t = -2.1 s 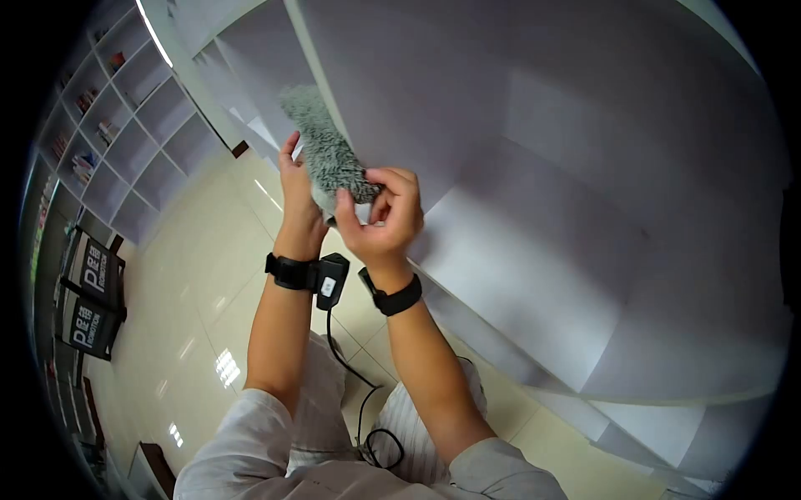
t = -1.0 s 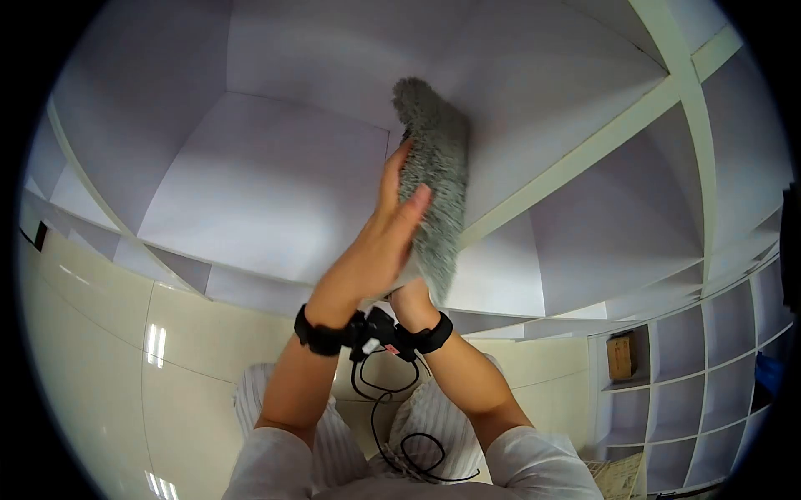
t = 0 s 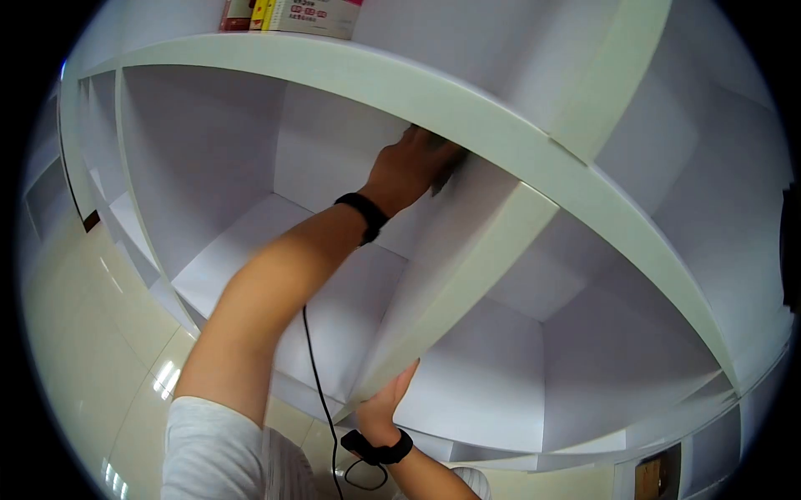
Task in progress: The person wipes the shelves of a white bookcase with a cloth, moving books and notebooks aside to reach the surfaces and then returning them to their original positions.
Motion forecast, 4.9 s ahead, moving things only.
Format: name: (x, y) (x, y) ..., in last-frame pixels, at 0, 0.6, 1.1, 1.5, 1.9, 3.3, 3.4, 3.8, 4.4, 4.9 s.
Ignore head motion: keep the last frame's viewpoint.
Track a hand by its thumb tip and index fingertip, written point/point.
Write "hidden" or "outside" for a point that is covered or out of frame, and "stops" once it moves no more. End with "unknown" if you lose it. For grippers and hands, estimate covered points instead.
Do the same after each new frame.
gray fluffy cleaning cloth: (443, 160) (285, 110) (370, 244) (268, 204) (318, 338) (245, 131) (239, 126) (174, 72) (414, 105) (313, 130)
left hand: (432, 167)/(455, 136) (294, 127)/(295, 103) (354, 249)/(359, 235) (288, 225)/(284, 217) (301, 367)/(326, 334) (239, 167)/(251, 146) (236, 162)/(247, 137) (204, 61)/(157, 69) (404, 99)/(391, 83) (388, 155)/(338, 124)
right hand: (388, 355)/(391, 343) (378, 368)/(385, 355) (372, 354)/(370, 350) (371, 350)/(369, 348) (372, 352)/(369, 350) (372, 352)/(368, 357) (373, 352)/(368, 357) (370, 342)/(365, 347) (375, 352)/(369, 354) (371, 347)/(365, 351)

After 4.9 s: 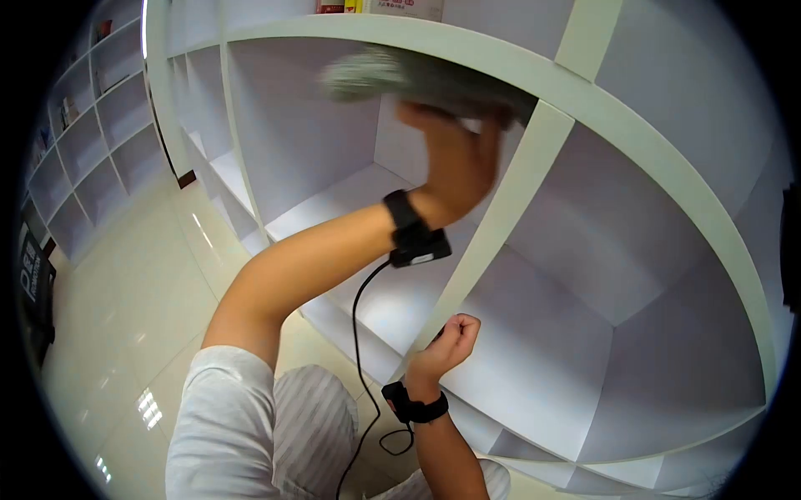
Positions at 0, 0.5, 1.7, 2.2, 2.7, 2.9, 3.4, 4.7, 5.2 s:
gray fluffy cleaning cloth: (419, 82) (481, 207) (312, 307) (389, 348) (393, 338) hidden hidden (288, 241) (309, 286)
left hand: (494, 113)/(443, 78) (469, 216)/(480, 194) (307, 317)/(312, 299) (385, 366)/(393, 344) (390, 340)/(411, 312) (417, 300)/(426, 274) (382, 224)/(378, 210) (303, 248)/(310, 236) (318, 303)/(318, 299)
right hand: (456, 317)/(449, 320) (454, 317)/(447, 323) (462, 336)/(453, 335) (451, 325)/(457, 308) (448, 330)/(464, 314) (447, 332)/(461, 318) (463, 348)/(475, 341) (450, 331)/(457, 318) (432, 328)/(446, 315)

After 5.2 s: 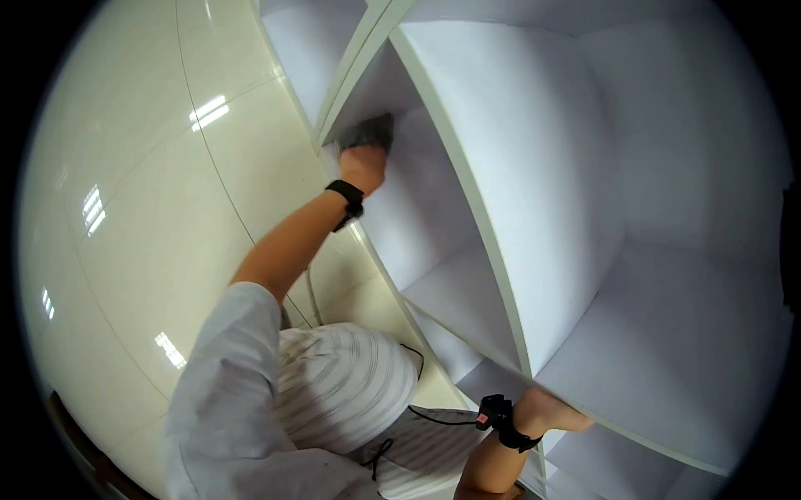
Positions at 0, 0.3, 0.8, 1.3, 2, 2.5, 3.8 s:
gray fluffy cleaning cloth: (367, 134) (427, 260) (472, 313) (405, 286) (463, 309) (387, 243) hidden
left hand: (371, 165)/(371, 157) (416, 283)/(422, 266) (495, 302)/(509, 286) (390, 307)/(410, 274) (453, 313)/(456, 307) (366, 260)/(395, 247) unknown
right hand: (599, 391)/(603, 367) (597, 390)/(600, 362) (601, 371)/(599, 346) (602, 381)/(604, 357) (602, 366)/(602, 341) (603, 373)/(607, 346) (521, 391)/(501, 408)

